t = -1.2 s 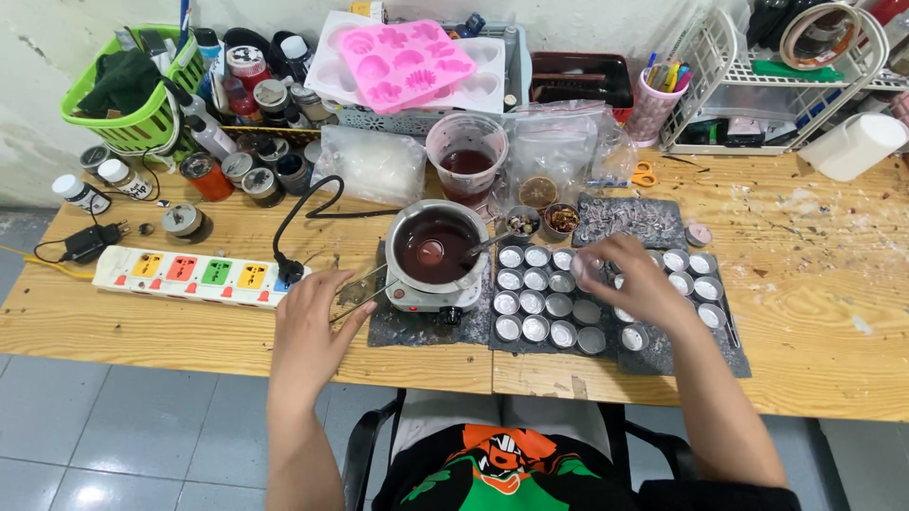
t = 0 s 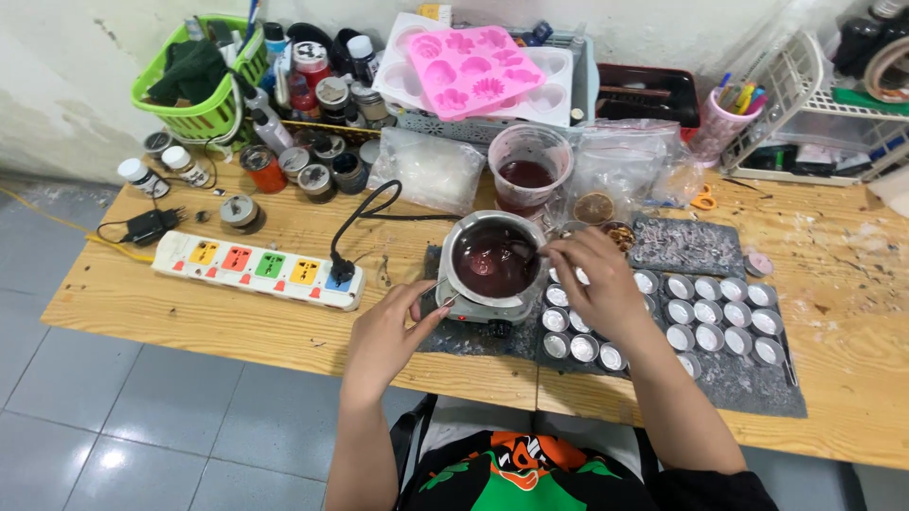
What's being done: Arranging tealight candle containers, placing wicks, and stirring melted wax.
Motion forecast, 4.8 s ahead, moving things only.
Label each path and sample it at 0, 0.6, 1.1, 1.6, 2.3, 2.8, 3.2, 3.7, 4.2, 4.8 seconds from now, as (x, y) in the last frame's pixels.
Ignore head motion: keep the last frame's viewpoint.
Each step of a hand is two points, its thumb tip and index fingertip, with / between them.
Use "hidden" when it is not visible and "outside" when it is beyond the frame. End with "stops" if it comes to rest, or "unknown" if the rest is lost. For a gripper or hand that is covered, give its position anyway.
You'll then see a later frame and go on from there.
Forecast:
metal stirring spoon: (528, 251) (543, 282) stops
metal tweezers: (788, 362) hidden hidden (795, 316) (515, 256) (519, 247) (542, 249) (534, 237) (543, 237) (570, 257)
aluminium tealight cup: (483, 264) (483, 264) (483, 264) (483, 264) (483, 264) (495, 258) (515, 261) (515, 249) (516, 249) (535, 257)
right hand: (554, 254)/(547, 247) (797, 328)/(801, 316) (795, 363)/(803, 367) (813, 327)/(808, 322) (532, 260)/(542, 249) (525, 251)/(534, 244) (553, 249)/(565, 244) (536, 242)/(550, 228) (558, 246)/(568, 241) (586, 269)/(596, 263)

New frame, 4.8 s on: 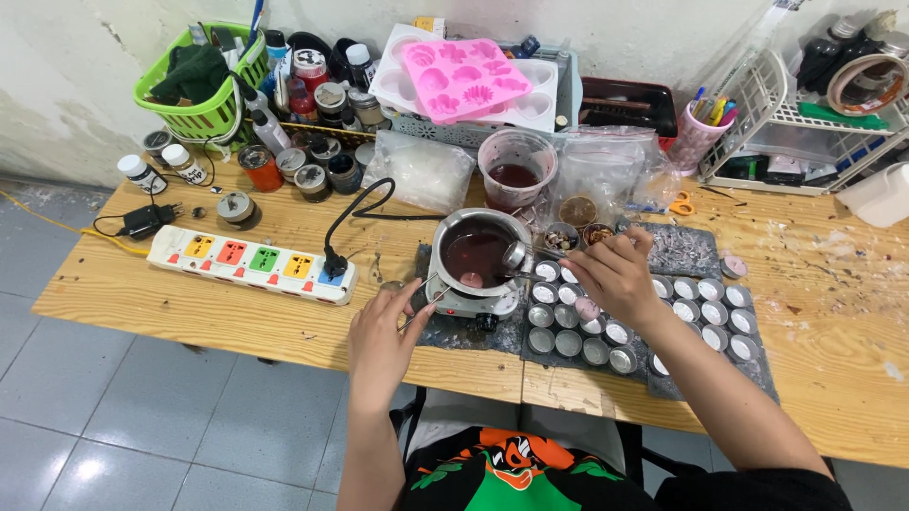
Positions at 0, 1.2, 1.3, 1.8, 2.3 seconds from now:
metal tweezers: (547, 254) (548, 256) (546, 257) (594, 240) hidden
aluminium tealight cup: (516, 255) (511, 253) (510, 255) (559, 242) hidden
right hand: (562, 265)/(570, 258) (569, 264)/(570, 259) (568, 265)/(570, 260) (616, 254)/(622, 250) (807, 343)/(798, 350)

